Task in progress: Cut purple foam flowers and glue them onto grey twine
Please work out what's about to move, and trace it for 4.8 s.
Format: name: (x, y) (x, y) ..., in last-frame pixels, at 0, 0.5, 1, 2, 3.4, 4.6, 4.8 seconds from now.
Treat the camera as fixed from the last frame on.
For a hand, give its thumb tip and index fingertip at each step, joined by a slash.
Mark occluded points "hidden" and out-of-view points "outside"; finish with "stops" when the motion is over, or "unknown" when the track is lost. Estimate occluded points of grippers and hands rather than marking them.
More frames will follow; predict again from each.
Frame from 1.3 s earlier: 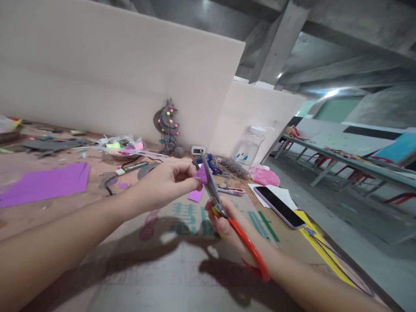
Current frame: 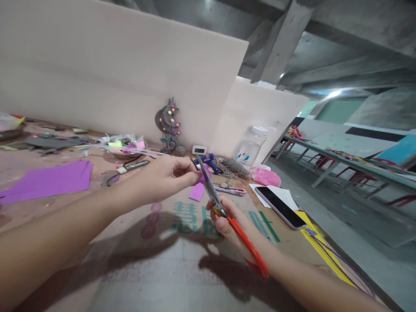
left hand: (199, 177)/(195, 185) (207, 184)/(202, 196) (208, 180)/(204, 189) (203, 178)/(198, 185) (202, 181)/(200, 185) (201, 175)/(197, 180) (201, 180)/(195, 186)

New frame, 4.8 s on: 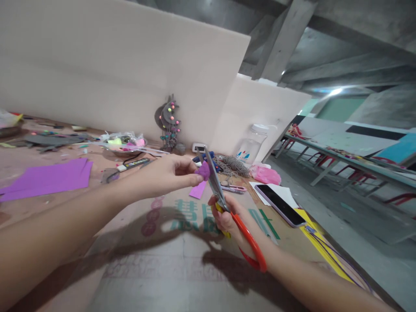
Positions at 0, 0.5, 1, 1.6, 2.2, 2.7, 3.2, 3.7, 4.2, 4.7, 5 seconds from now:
left hand: (202, 178)/(195, 184) (203, 172)/(196, 176) (206, 174)/(198, 181) (205, 173)/(197, 179) (203, 171)/(196, 176) (203, 169)/(194, 174) (200, 166)/(193, 173) (201, 166)/(194, 173) (200, 166)/(194, 173) (203, 180)/(199, 186) (204, 173)/(197, 180)

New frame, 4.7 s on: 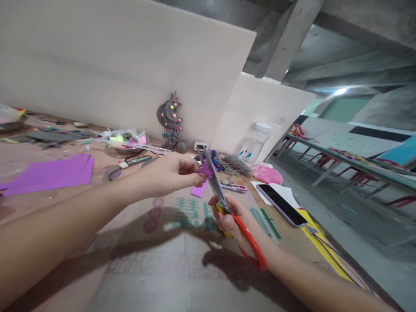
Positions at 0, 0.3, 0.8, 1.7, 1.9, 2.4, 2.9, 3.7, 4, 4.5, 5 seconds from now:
red and yellow handled scissors: (229, 211) (230, 211) (229, 211) (228, 211) (228, 211) (228, 210) (227, 207) (224, 205) (229, 192) (230, 189) (218, 197)
small purple foam flower cutout: (205, 169) (207, 170) (207, 169) (207, 168) (206, 168) (204, 169) (200, 168) (194, 167) (178, 175) (183, 173) hidden
left hand: (206, 178)/(202, 184) (207, 171)/(200, 179) (206, 172)/(200, 181) (207, 172)/(201, 179) (205, 170)/(201, 177) (203, 168)/(198, 176) (200, 167)/(194, 172) (196, 164)/(192, 168) (177, 177)/(170, 182) (184, 174)/(180, 178) (193, 188)/(194, 190)
right hand: (223, 216)/(211, 208) (224, 218)/(211, 208) (222, 216)/(212, 208) (222, 215)/(212, 208) (221, 214)/(212, 208) (221, 214)/(212, 207) (220, 210)/(213, 206) (214, 211)/(212, 206) (218, 198)/(219, 191) (224, 192)/(226, 181) (208, 206)/(210, 188)

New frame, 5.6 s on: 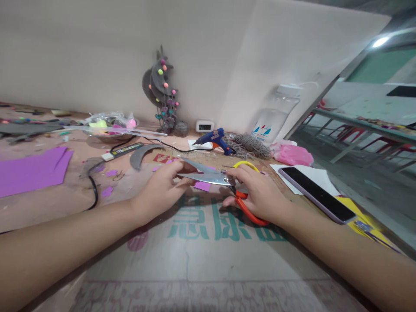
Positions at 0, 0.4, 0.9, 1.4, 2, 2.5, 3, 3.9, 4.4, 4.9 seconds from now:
red and yellow handled scissors: (233, 186) (232, 186) (232, 186) (231, 186) (232, 186) (235, 171) (231, 168) (231, 171) (235, 168) (233, 166)
purple foam strip: (203, 185) (203, 185) (203, 185) (203, 185) (203, 185) (203, 185) (203, 185) (203, 185) (203, 185) (210, 172)
left hand: (192, 179)/(195, 176) (192, 181)/(196, 178) (190, 180)/(196, 181) (193, 177)/(196, 180) (194, 177)/(197, 178) (172, 173)/(158, 181) (184, 177)/(187, 169) outside (213, 185)/(206, 168) (207, 180)/(199, 169)
right hand: (222, 202)/(224, 175) (221, 201)/(222, 175) (221, 200)/(222, 174) (220, 200)/(222, 174) (221, 200)/(222, 176) (227, 177)/(230, 161) (224, 174)/(227, 159) (225, 176)/(227, 160) (228, 172)/(228, 157) (229, 173)/(230, 157)

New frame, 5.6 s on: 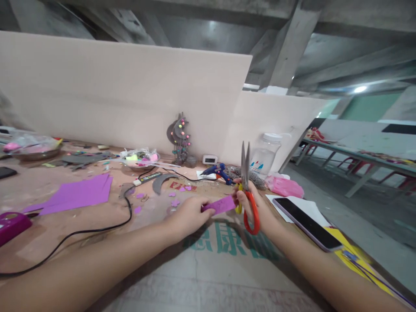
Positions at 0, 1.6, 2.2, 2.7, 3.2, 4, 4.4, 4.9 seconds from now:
red and yellow handled scissors: (246, 189) (247, 210) (249, 201) (246, 209) (246, 202) (264, 210) (246, 221) (246, 221)
purple foam strip: (220, 205) (234, 175) (242, 165) (231, 175) (217, 185) (244, 196) (227, 168) (232, 177)
left hand: (215, 208)/(213, 214) (213, 180)/(208, 189) (223, 173)/(217, 180) (214, 180)/(208, 189) (208, 184)/(203, 193) (226, 190)/(221, 200) (216, 167)/(208, 179) (223, 179)/(218, 188)
right hand: (237, 191)/(236, 183) (244, 216)/(229, 209) (248, 204)/(235, 204) (239, 210)/(231, 212) (241, 202)/(234, 204) (249, 210)/(246, 200) (240, 225)/(230, 216) (237, 222)/(229, 218)

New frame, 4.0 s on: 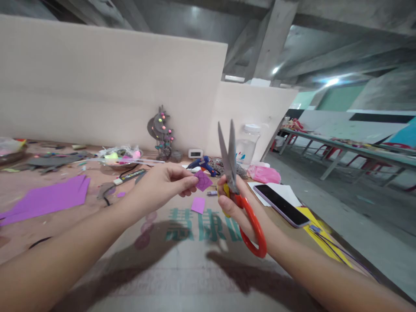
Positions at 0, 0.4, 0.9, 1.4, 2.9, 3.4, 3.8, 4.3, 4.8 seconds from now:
red and yellow handled scissors: (235, 194) (219, 206) (220, 206) (220, 207) hidden (220, 206) stops
purple foam strip: (203, 181) (188, 157) (193, 165) (196, 167) (196, 167) (194, 167) (191, 168) stops
left hand: (199, 179)/(196, 189) (188, 157)/(182, 170) (196, 169)/(193, 177) (200, 173)/(196, 182) (200, 173)/(199, 182) (196, 169)/(194, 178) (194, 170)/(191, 176) (191, 171)/(190, 176) (191, 169)/(188, 174)
right hand: (220, 195)/(220, 187) (212, 211)/(207, 203) stops

